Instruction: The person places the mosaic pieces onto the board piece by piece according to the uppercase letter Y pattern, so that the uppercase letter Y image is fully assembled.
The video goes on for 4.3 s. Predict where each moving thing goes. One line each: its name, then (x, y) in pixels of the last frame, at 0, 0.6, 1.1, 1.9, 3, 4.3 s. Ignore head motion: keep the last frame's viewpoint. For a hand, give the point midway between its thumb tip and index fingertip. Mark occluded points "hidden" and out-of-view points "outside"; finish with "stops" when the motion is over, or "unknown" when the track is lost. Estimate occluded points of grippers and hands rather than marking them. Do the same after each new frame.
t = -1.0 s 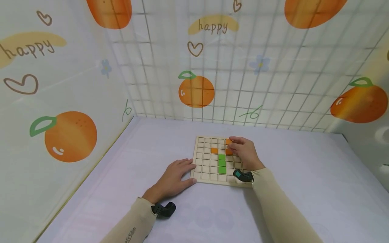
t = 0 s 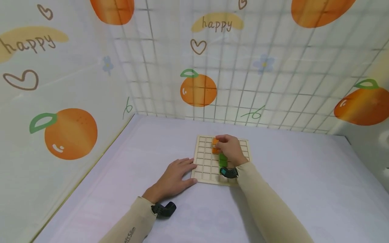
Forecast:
right hand: (214, 141) (211, 142) (209, 142) (209, 142) (209, 141) (243, 141)

